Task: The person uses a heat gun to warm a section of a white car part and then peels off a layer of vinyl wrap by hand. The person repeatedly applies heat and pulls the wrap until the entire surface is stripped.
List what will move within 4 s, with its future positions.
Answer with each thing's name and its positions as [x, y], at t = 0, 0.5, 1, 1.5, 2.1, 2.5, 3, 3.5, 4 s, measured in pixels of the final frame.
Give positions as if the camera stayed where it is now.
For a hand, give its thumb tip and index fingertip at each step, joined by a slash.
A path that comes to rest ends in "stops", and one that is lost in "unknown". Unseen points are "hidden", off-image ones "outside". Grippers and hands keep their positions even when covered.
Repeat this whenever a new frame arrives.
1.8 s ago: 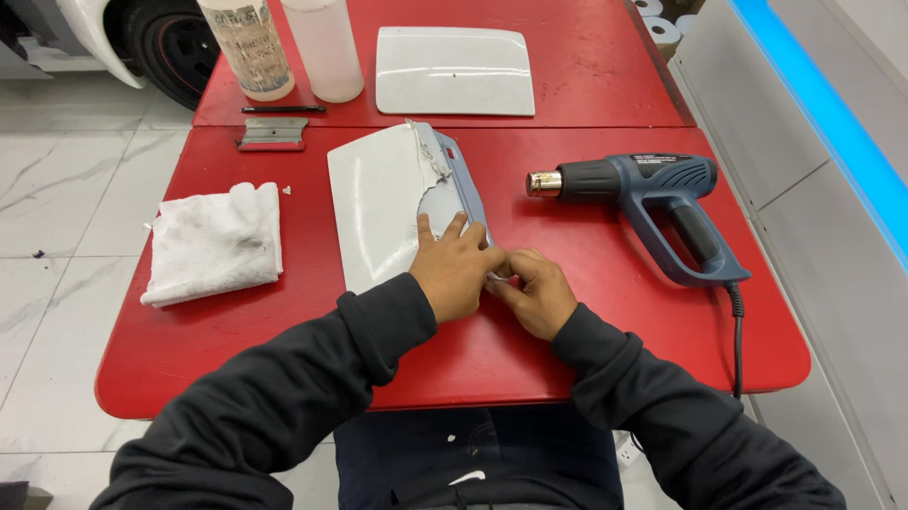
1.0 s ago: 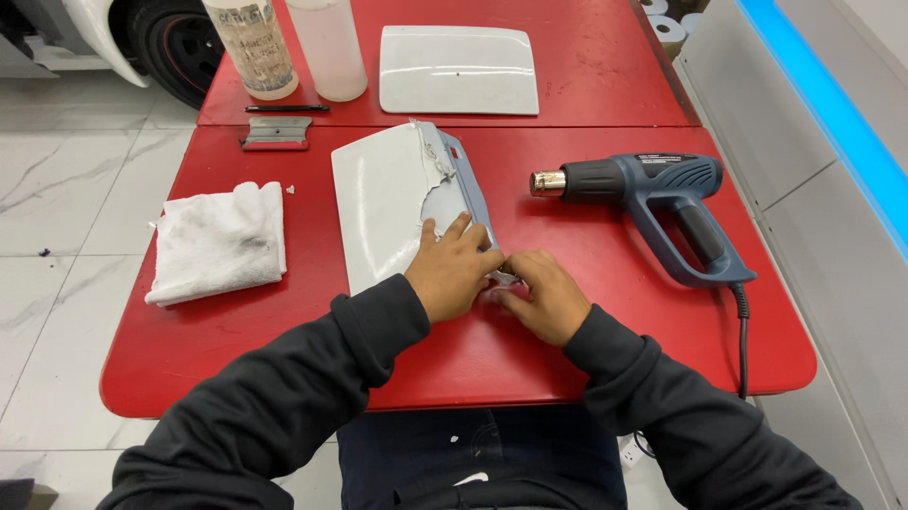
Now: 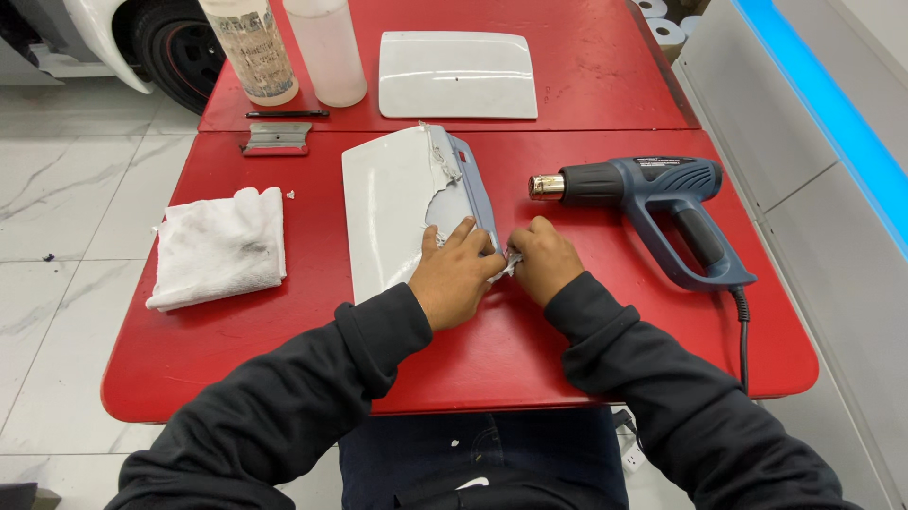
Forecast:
white vinyl-wrapped car panel: [417, 214] [413, 212] [402, 215] [389, 184] [383, 161] [392, 160] [395, 158] [382, 152] [386, 157]
left hand: [484, 286]/[497, 271] [482, 284]/[494, 268] [471, 280]/[475, 270] [462, 239]/[456, 231] [451, 211]/[440, 213] [457, 211]/[447, 218] [449, 220]/[440, 235] [427, 219]/[419, 232] [431, 224]/[422, 239]
right hand: [518, 253]/[517, 251] [520, 229]/[519, 233] [493, 259]/[488, 256] [486, 193]/[492, 193] [465, 163]/[461, 166] [469, 162]/[481, 166] [484, 158]/[490, 162] [455, 169]/[444, 159] [458, 158]/[461, 153]

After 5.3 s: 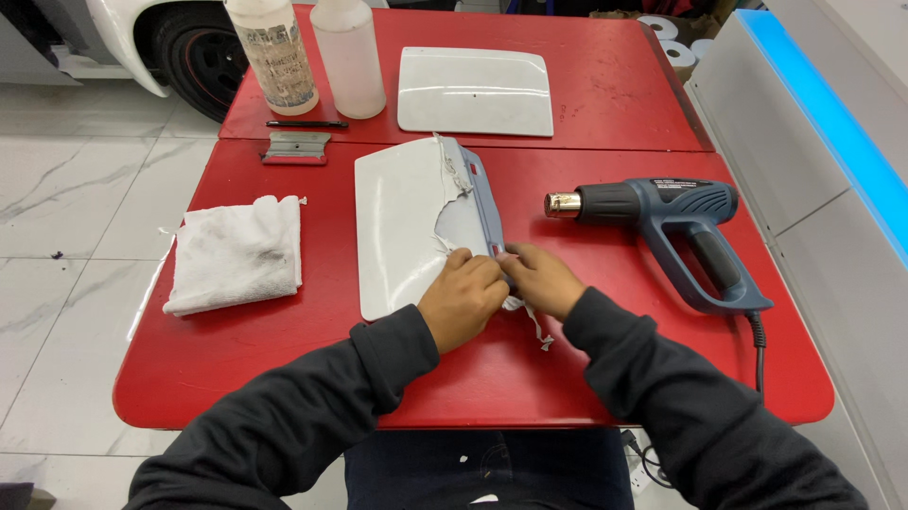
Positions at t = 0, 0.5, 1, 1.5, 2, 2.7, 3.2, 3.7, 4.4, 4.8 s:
white vinyl-wrapped car panel: [426, 224] [419, 227] [425, 231] [422, 231] [419, 220] [416, 240] [377, 214] [365, 206] [364, 203] [361, 217]
left hand: [506, 288]/[494, 294] [482, 307]/[471, 312] [466, 319]/[458, 328] [418, 332]/[425, 345] [451, 327]/[445, 323] [456, 212]/[391, 187] [390, 158]/[327, 160] [372, 124]/[296, 148] [367, 104]/[318, 127] [344, 125]/[305, 132]
right hand: [487, 256]/[494, 246] [474, 257]/[482, 270] [472, 258]/[484, 271] [469, 258]/[480, 271] [441, 243]/[471, 239] [458, 221]/[457, 184] [447, 155]/[466, 158] [438, 137]/[436, 142] [444, 123]/[441, 124] [443, 140]/[439, 143]

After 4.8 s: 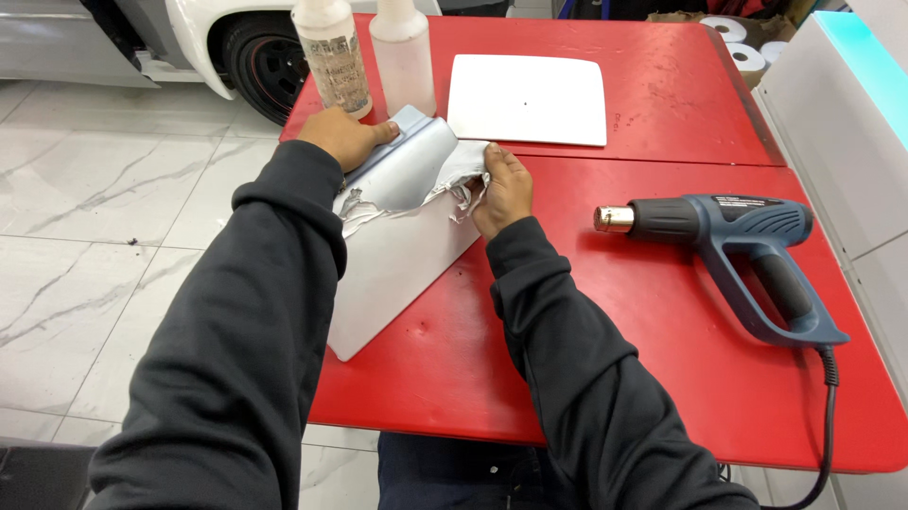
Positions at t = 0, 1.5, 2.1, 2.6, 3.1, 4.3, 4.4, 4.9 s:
white vinyl-wrapped car panel: [407, 221] [423, 260] [422, 255] [426, 251] [429, 253] stops
left hand: [397, 132]/[359, 138] [419, 192]/[387, 185] [371, 192]/[393, 173] [398, 214]/[401, 186] [399, 214]/[401, 188] [420, 223]/[415, 192] stops
right hand: [491, 148]/[487, 151] [433, 150]/[444, 148] [404, 220]/[389, 204] [409, 242]/[409, 241] [432, 309]/[427, 253] [456, 331]/[447, 257] [457, 332]/[456, 262] [499, 336]/[459, 267]

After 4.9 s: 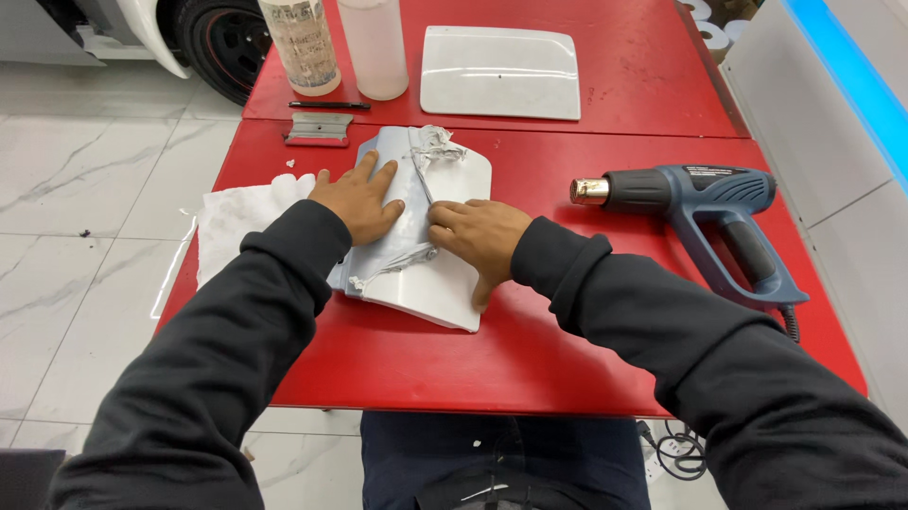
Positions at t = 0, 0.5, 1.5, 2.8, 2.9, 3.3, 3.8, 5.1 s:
white vinyl-wrapped car panel: [414, 229] [421, 227] [428, 236] [434, 229] [435, 233] [434, 228] [445, 231] [434, 189]
left hand: [400, 199]/[392, 163] [428, 176]/[429, 168] [439, 171]/[426, 166] [437, 200]/[429, 132] [437, 201]/[430, 132] [415, 228]/[366, 199] [435, 239]/[369, 205] [426, 194]/[358, 177]
right hand: [482, 309]/[439, 241] [491, 298]/[431, 231] [504, 306]/[457, 244] [506, 275]/[483, 241] [498, 273]/[479, 244] [474, 338]/[448, 245] [472, 344]/[464, 280] [439, 279]/[429, 219]

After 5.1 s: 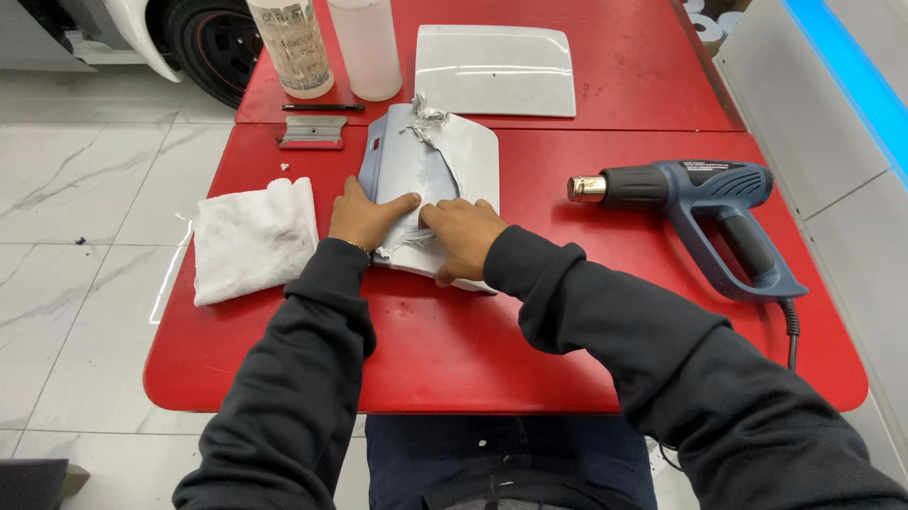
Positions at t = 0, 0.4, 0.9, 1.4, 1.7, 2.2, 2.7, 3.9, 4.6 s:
left hand: [423, 198]/[354, 181] [420, 200]/[354, 186] [416, 200]/[356, 194] [414, 199]/[356, 188] [416, 202]/[358, 190] [417, 201]/[356, 191] [417, 203]/[357, 193] [417, 203]/[353, 189] [347, 176]/[342, 184]
right hand: [438, 283]/[426, 223] [443, 281]/[443, 271] [430, 281]/[404, 233] [421, 276]/[415, 277] [418, 291]/[430, 289] [437, 308]/[451, 306] [428, 282]/[427, 279] [484, 338]/[496, 340] [588, 261]/[622, 224]

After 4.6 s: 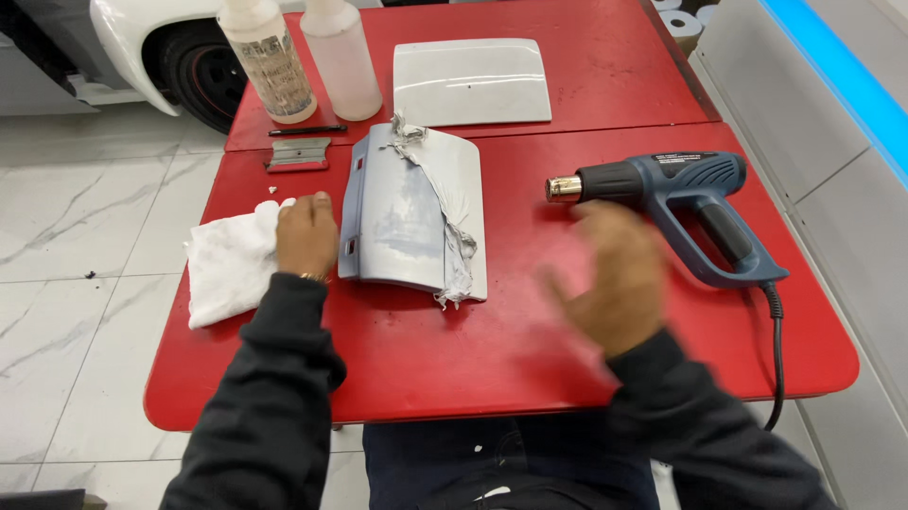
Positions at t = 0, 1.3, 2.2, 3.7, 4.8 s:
blue heat gun: [670, 177] [641, 246] [655, 256] [584, 157] [595, 134]
left hand: [323, 194]/[322, 202] [423, 299]/[427, 300] [433, 300]/[432, 305] [439, 309]/[440, 307] [451, 314]/[439, 309]
right hand: [554, 258]/[584, 220] [711, 335]/[718, 283] [726, 350]/[743, 300] [683, 249]/[704, 202] [677, 219]/[704, 168]

